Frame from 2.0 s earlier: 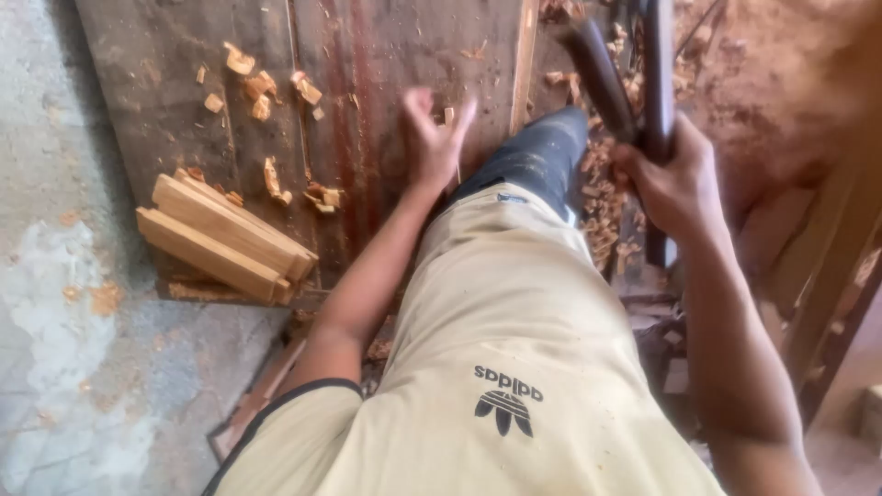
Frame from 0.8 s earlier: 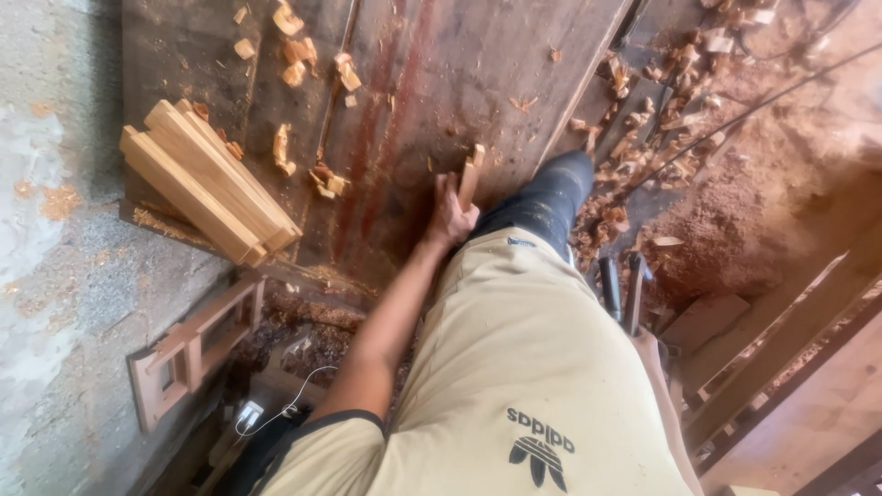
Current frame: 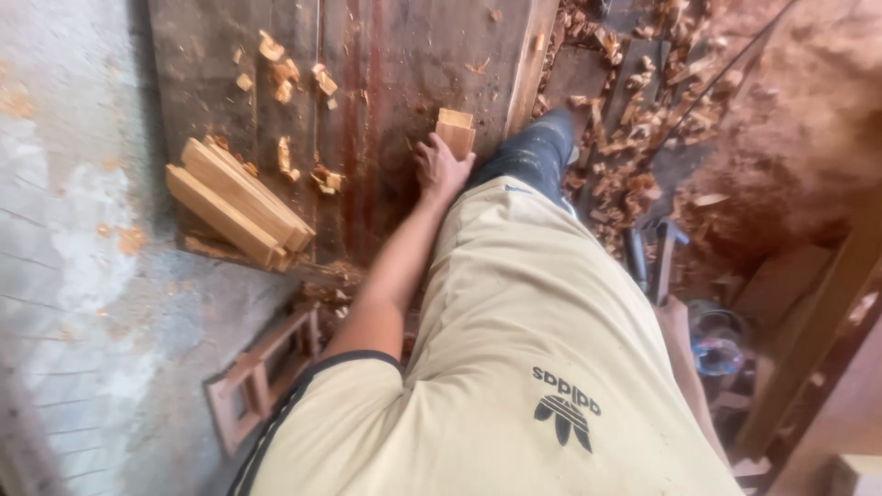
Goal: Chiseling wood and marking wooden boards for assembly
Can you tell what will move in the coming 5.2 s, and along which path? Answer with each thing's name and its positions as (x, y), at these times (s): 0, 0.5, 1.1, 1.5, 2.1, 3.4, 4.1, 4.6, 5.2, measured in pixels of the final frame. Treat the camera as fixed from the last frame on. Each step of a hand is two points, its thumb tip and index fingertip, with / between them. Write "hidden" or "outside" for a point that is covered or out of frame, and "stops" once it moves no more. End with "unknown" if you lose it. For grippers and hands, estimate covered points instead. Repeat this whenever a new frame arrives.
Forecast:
claw hammer: (664, 269) (623, 150) (529, 87) (570, 136) (553, 146) (523, 124) (520, 127) (477, 157) (530, 124)
wood-handled chisel: (637, 262) (582, 141) outside (414, 53) (425, 68) (415, 57) (436, 96) (437, 85) (438, 70)
short wooden board with tenons: (452, 145) (452, 147) (429, 135) stops
left hand: (475, 156)/(433, 134) (468, 103)/(449, 98) outside/(386, 3) (441, 50)/(435, 65) (449, 69)/(442, 84) (443, 55)/(438, 70) (457, 88)/(449, 105) (447, 126)/(446, 139) (463, 69)/(455, 83)
right hand: (635, 296)/(648, 302) (583, 199)/(599, 201) (501, 140)/(523, 147) (530, 189)/(550, 201) (521, 200)/(542, 211) (520, 188)/(544, 199) (518, 198)/(544, 205) (501, 204)/(531, 204) (527, 188)/(547, 197)

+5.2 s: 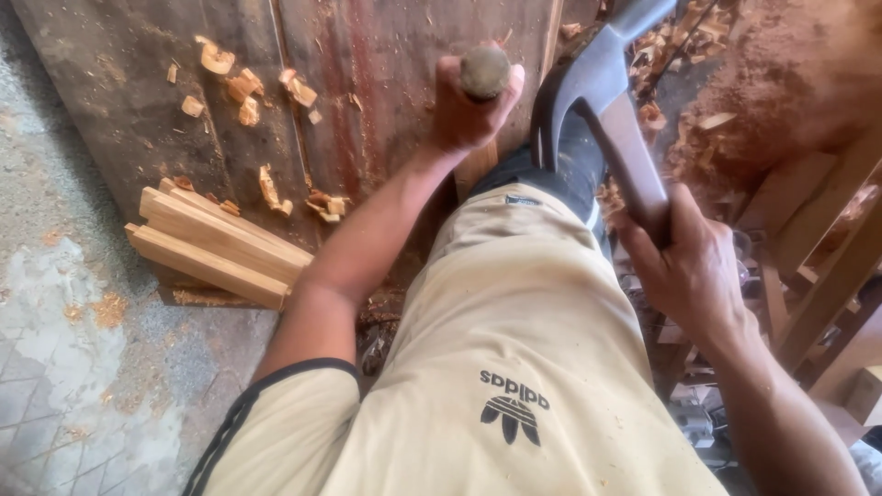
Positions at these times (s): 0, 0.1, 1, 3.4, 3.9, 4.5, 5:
claw hammer: (620, 138) (616, 138) (668, 131) (632, 27) (643, 34) (621, 99) (596, 140)
wood-handled chisel: (484, 77) (485, 83) (448, 19) hidden (460, 18) (488, 105) (466, 65)
left hand: (520, 73)/(509, 91) (523, 77)/(509, 101) (494, 4)/(490, 17) unknown
right hand: (628, 222)/(653, 230) (623, 223)/(653, 233) (656, 217)/(685, 232) outside/(596, 11) (616, 58)/(624, 82) (623, 188)/(634, 196) (618, 227)/(658, 236)

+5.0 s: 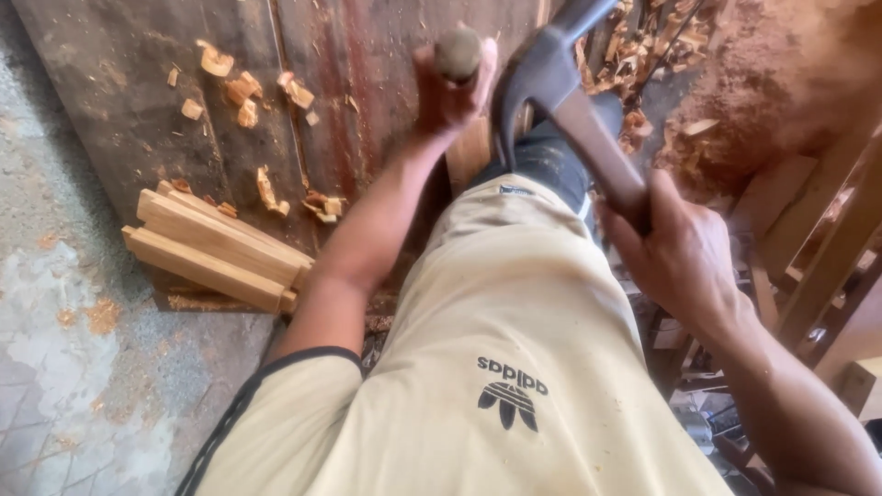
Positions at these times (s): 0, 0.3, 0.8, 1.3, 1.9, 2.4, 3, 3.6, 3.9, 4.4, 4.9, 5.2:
claw hammer: (582, 127) (583, 127) (513, 163) (769, 119) (775, 7) outside outside outside outside stops
wood-handled chisel: (458, 61) (446, 75) (517, 68) (644, 56) (728, 21) outside outside outside outside stops
short wooden board with tenons: (467, 152) (467, 152) (467, 152) (467, 152) (472, 192) (459, 169) (496, 211) (466, 294) (414, 319) (388, 283) (400, 249) (411, 236)
left hand: (492, 64)/(482, 83) (480, 67)/(475, 89) (479, 141)/(479, 132) (703, 40)/(696, 56) (530, 142)/(474, 129) (490, 182)/(435, 189) (494, 206)/(507, 201) (478, 301)/(439, 232) (426, 312)/(398, 255) (419, 216)/(401, 250) (490, 216)/(495, 210) (490, 169)/(501, 161)
right hand: (607, 212)/(645, 219) (599, 211)/(630, 221) (557, 219)/(593, 213) (699, 157)/(729, 151) (737, 72)/(760, 76) outside outside outside outside (422, 183)/(397, 192) (414, 174)/(397, 174) (428, 159)/(405, 155)

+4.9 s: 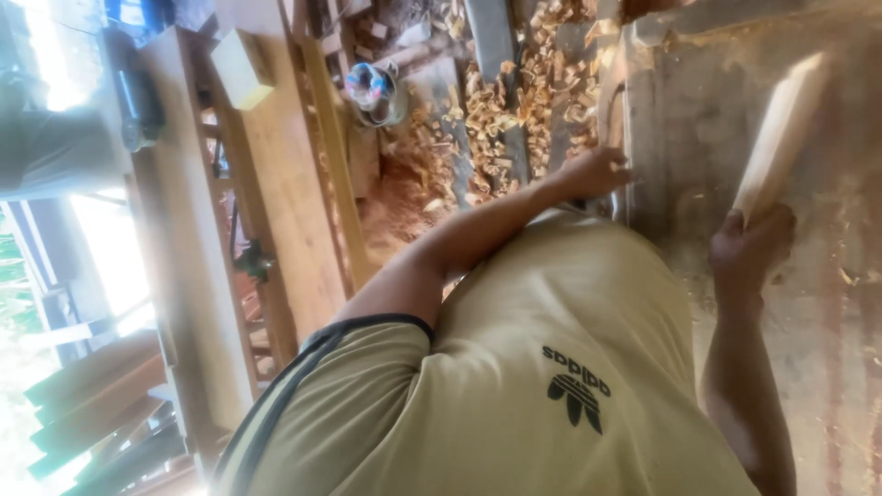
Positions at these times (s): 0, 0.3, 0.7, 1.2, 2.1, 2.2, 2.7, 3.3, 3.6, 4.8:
short wooden board with tenons: (776, 145) (757, 165) (797, 164) (848, 115) outside outside outside outside outside outside
short wooden board with tenons: outside outside outside outside outside outside outside outside outside (820, 211)
left hand: (634, 171)/(623, 167) (635, 210)/(620, 211) (786, 80)/(822, 51) outside outside outside outside outside outside (798, 103)/(794, 108)
right hand: (736, 211)/(760, 213) (719, 233)/(747, 231) (759, 224)/(776, 254) (806, 178)/(810, 195) outside outside outside outside outside (813, 215)/(822, 219)

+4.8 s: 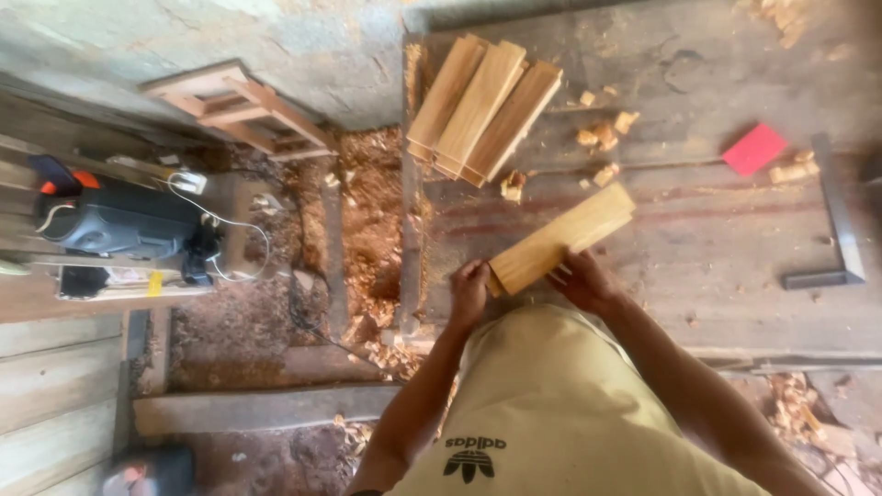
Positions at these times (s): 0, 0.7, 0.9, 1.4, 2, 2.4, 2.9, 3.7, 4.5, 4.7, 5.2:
short wooden board with tenons: (561, 240) (605, 264) (625, 266) (623, 265) (605, 246) (536, 99) (454, 65) (456, 102) (454, 112) stops
left hand: (487, 261)/(490, 259) (511, 261)/(516, 256) (522, 268)/(526, 260) (521, 271)/(526, 264) (579, 296)/(552, 245) (534, 153)/(498, 118) (465, 104)/(417, 69) (481, 157)/(441, 136) (566, 312)/(551, 262) (583, 300)/(550, 272) (633, 319)/(596, 277)
right hand: (563, 248)/(567, 239) (605, 281)/(609, 277) (607, 283)/(608, 281) (623, 284)/(619, 276) (591, 263)/(600, 253) (577, 162)/(576, 152) (593, 232)/(588, 237) (561, 237)/(564, 238) (673, 420)/(669, 424) (684, 437)/(679, 438) outside

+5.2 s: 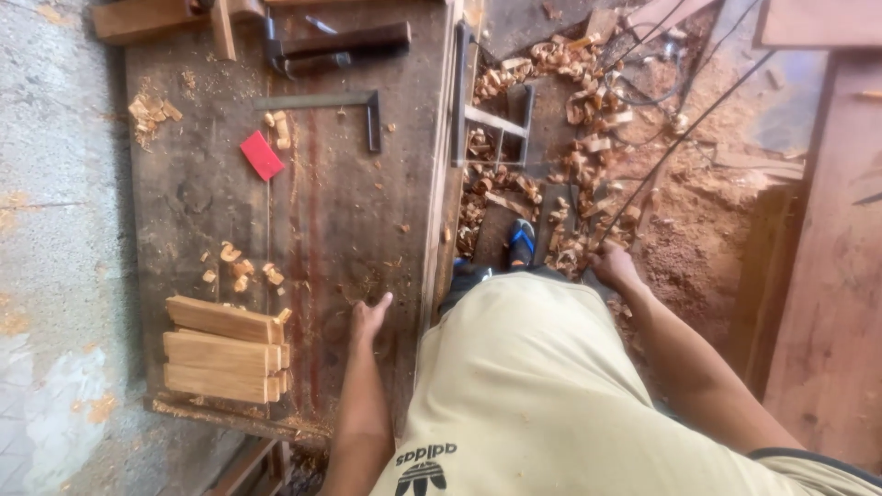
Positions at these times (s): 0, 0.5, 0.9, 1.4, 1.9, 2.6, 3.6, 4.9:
long dark metal bar: (459, 94) (459, 94) (459, 94) (489, 58) outside outside hidden hidden
long wooden plank: hidden hidden hidden hidden outside outside outside (333, 277)
left hand: (394, 294)/(364, 306) (392, 293)/(351, 300) (390, 294)/(354, 299) (379, 288)/(347, 293) (374, 258)/(362, 280) (423, 149)/(420, 174) (439, 193)/(445, 202) (501, 306)/(474, 324)
right hand: (581, 256)/(586, 255) (555, 260)/(559, 258) (513, 189)/(521, 187) (471, 102)/(482, 105) outside outside outside (286, 213)/(247, 195)

